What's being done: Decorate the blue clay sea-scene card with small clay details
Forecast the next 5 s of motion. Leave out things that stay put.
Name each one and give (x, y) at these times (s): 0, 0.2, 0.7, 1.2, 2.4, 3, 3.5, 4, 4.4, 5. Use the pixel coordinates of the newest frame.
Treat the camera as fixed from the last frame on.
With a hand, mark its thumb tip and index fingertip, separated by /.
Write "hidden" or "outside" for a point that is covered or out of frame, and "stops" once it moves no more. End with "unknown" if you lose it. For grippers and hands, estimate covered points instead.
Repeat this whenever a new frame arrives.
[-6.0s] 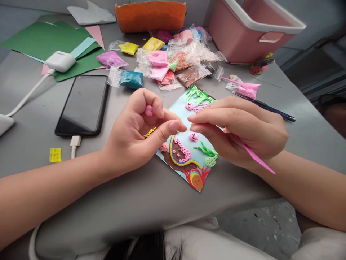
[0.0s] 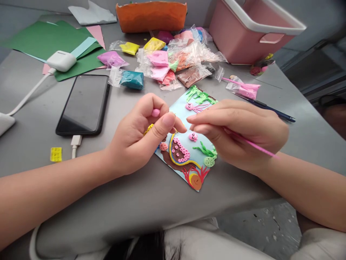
pink plastic sculpting tool: (246, 141) (252, 125) (254, 128) (254, 125) (238, 144) (234, 154) (241, 138) (238, 139) (234, 140) (226, 148)
small lump of pink clay: (155, 113) (155, 111) (155, 112) (155, 112) (152, 110) (148, 108) (147, 106) (147, 106) (148, 106) (152, 111)
left hand: (187, 116)/(163, 128) (192, 115)/(164, 125) (189, 118)/(163, 126) (184, 114)/(165, 125) (194, 132)/(159, 121) (188, 131)/(156, 118) (187, 129)/(154, 115) (186, 110)/(154, 115) (174, 100)/(158, 116) (184, 106)/(162, 122)
right hand: (189, 130)/(183, 133) (197, 116)/(189, 115) (190, 127)/(185, 126) (192, 117)/(186, 119) (184, 137)/(187, 137) (183, 134)/(181, 132) (233, 133)/(212, 145) unknown

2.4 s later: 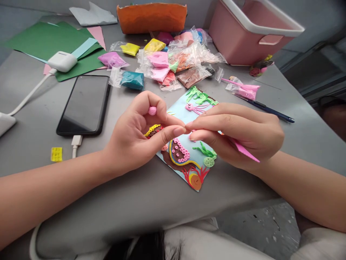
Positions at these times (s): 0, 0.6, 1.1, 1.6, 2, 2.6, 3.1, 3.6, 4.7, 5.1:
pink plastic sculpting tool: (237, 144) (234, 153) (240, 138) (237, 139) (233, 140) (226, 148) (223, 145) (256, 134) (280, 142) (247, 143)
small lump of pink clay: (152, 110) (148, 108) (147, 107) (147, 106) (148, 107) (152, 112) (158, 117) hidden (174, 120) (165, 115)
left hand: (194, 133)/(160, 121) (188, 131)/(156, 118) (187, 130)/(154, 116) (187, 110)/(155, 115) (174, 101)/(158, 116) (185, 107)/(163, 122) (183, 116)/(166, 127) (167, 109)/(170, 132) (185, 128)/(187, 110) (190, 118)/(173, 123)
right hand: (184, 137)/(187, 138) (183, 134)/(181, 132) (233, 133)/(212, 145) unknown

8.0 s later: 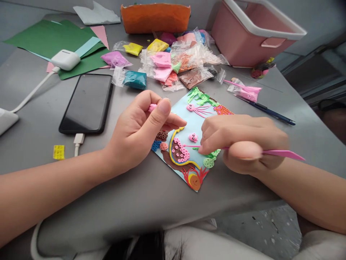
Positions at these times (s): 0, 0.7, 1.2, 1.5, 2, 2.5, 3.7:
pink plastic sculpting tool: (235, 149) (224, 154) (239, 152) (261, 134) (234, 151) (233, 137) (235, 144)
small lump of pink clay: (152, 108) (158, 112) hidden hidden hidden hidden hidden
left hand: (185, 101)/(163, 119) (188, 107)/(164, 124) (181, 104)/(166, 127) (182, 113)/(180, 125) (191, 131)/(183, 119) (184, 123)/(185, 118) (180, 119)/(189, 131)
right hand: (226, 153)/(201, 162) (188, 160)/(193, 167) (216, 146)/(200, 164) (250, 119)/(211, 124) (186, 131)/(185, 133) (196, 119)/(197, 123) (188, 131)/(197, 134)

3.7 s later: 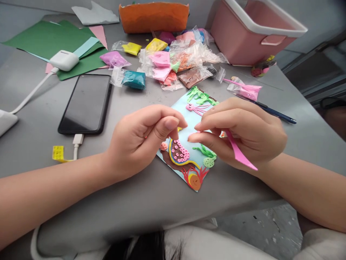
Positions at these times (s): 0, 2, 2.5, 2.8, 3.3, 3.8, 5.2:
pink plastic sculpting tool: (234, 144) hidden hidden hidden (216, 136) (214, 138) (288, 123)
left hand: (178, 119)/(188, 131) (197, 128)/(190, 136) (197, 128)/(190, 137) (190, 114)/(185, 129) (175, 97)/(167, 117) (177, 98)/(172, 113) (189, 135)/(166, 131)

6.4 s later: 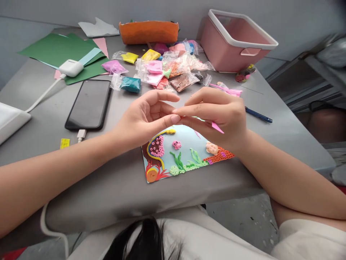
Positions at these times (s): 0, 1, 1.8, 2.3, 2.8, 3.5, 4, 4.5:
blue clay sea-scene card: (184, 142) (184, 142) (184, 142) (184, 142) (177, 130) (175, 128) stops
pink plastic sculpting tool: (211, 123) (215, 104) (202, 132) (204, 123) (212, 121) (203, 131) (210, 146) hidden
left hand: (188, 122)/(178, 103) (170, 115)/(173, 112) (166, 106)/(168, 104) (177, 112)/(170, 114) (177, 93)/(176, 97) (152, 104)/(155, 124) (175, 137)/(179, 112) (170, 116)/(166, 118)
right hand: (178, 120)/(176, 122) (173, 102)/(180, 109) (177, 129)/(179, 134) (179, 118)/(183, 123) (181, 116)/(183, 121) (173, 129)/(177, 133) (178, 131)/(164, 136) (203, 93)/(198, 95)

